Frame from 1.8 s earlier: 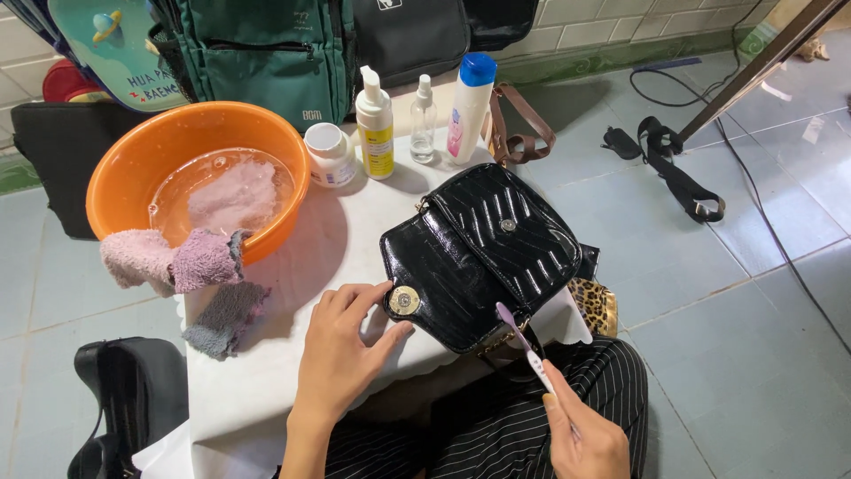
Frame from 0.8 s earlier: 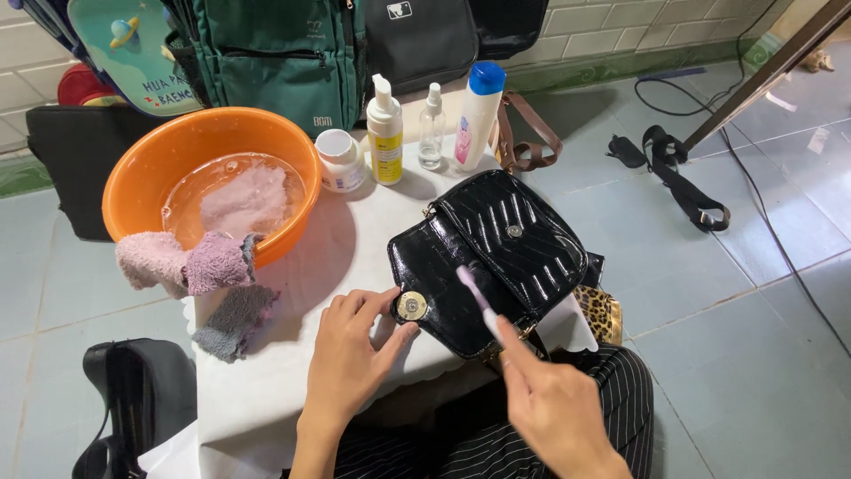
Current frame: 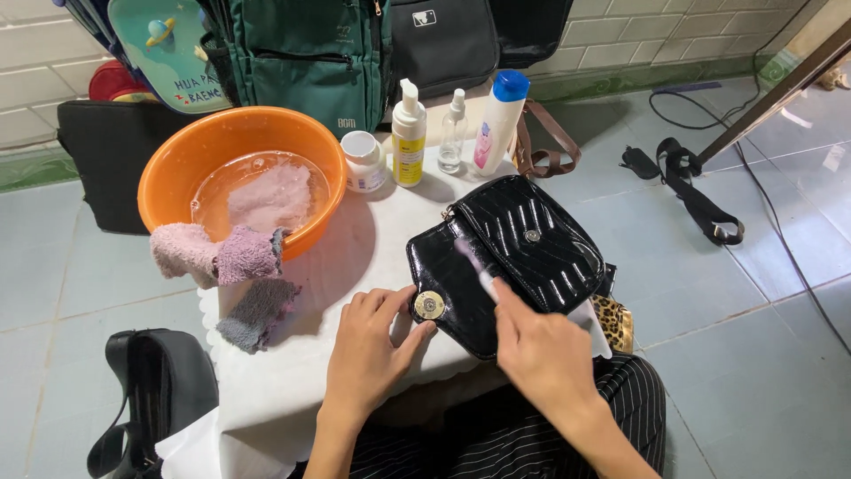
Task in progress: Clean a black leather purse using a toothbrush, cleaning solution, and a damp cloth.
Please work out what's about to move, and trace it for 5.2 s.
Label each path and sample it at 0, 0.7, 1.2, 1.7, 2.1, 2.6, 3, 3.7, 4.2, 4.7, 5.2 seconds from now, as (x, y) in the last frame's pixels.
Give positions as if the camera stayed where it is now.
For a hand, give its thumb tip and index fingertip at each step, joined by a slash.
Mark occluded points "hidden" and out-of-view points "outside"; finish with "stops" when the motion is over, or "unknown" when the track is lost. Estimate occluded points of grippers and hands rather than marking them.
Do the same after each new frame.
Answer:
purple and white toothbrush: (487, 282) (450, 280) (465, 294) (476, 302) (490, 268) (520, 311) (518, 378) (546, 367) (542, 360) (516, 336) (497, 326)
right hand: (499, 319)/(492, 291) (477, 307)/(462, 276) (490, 332)/(475, 304) (502, 333)/(492, 300) (500, 307)/(497, 270) (545, 357)/(532, 319) (554, 411)/(541, 365) (560, 416)/(554, 376) (553, 418)/(547, 374) (537, 385)/(527, 348) (523, 362)/(516, 324)

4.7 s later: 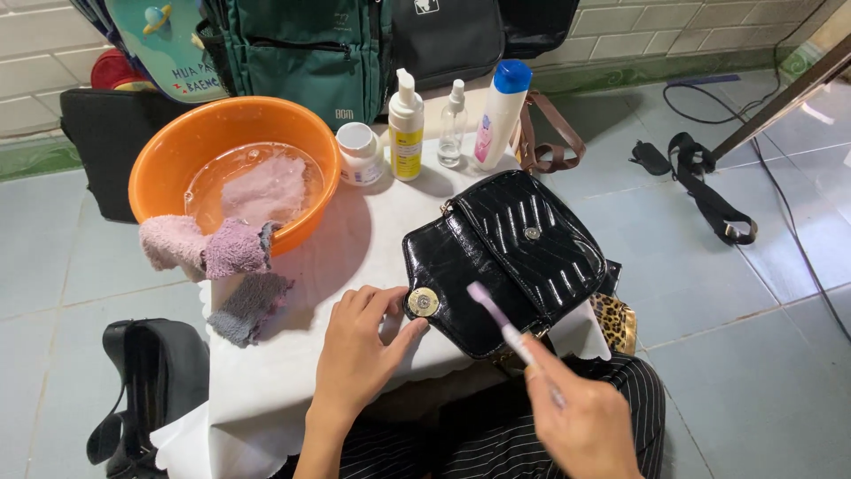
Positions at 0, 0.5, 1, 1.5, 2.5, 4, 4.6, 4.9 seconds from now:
purple and white toothbrush: (512, 337) (492, 326) (468, 324) (452, 312) (497, 300) (505, 340) (502, 342) (512, 344)
left hand: (424, 325)/(410, 295) (424, 326)/(411, 295) (421, 328)/(408, 298) (422, 328)/(409, 297) (422, 327)/(408, 297) (423, 324)/(411, 293) (246, 282)/(332, 247) (252, 283)/(342, 249)
right hand: (532, 387)/(522, 349) (517, 364)/(512, 325) (497, 358)/(487, 321) (481, 341)/(472, 308) (514, 348)/(503, 313) (528, 383)/(522, 341) (527, 384)/(523, 344) (538, 384)/(531, 345)

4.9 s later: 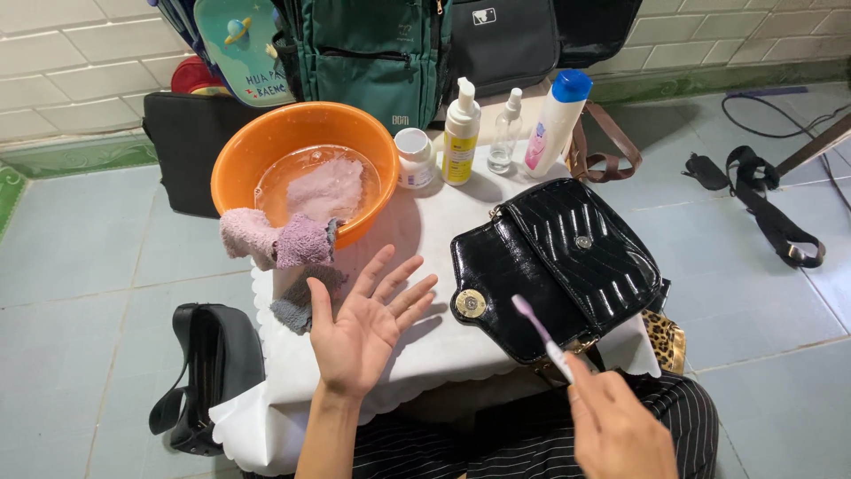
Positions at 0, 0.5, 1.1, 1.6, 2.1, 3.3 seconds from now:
purple and white toothbrush: (555, 351) (555, 302) (530, 299) (535, 277) (518, 274) (510, 286)
left hand: (309, 277)/(392, 248) (465, 331)/(452, 293) (466, 328)/(452, 296) (466, 329)/(453, 296) (474, 339)/(458, 300) (483, 370)/(462, 294)
right hand: (581, 393)/(574, 353) (564, 348)/(551, 315) (545, 336)/(533, 308) (547, 319)/(535, 289) (544, 294)/(532, 265) (534, 316)/(520, 285)

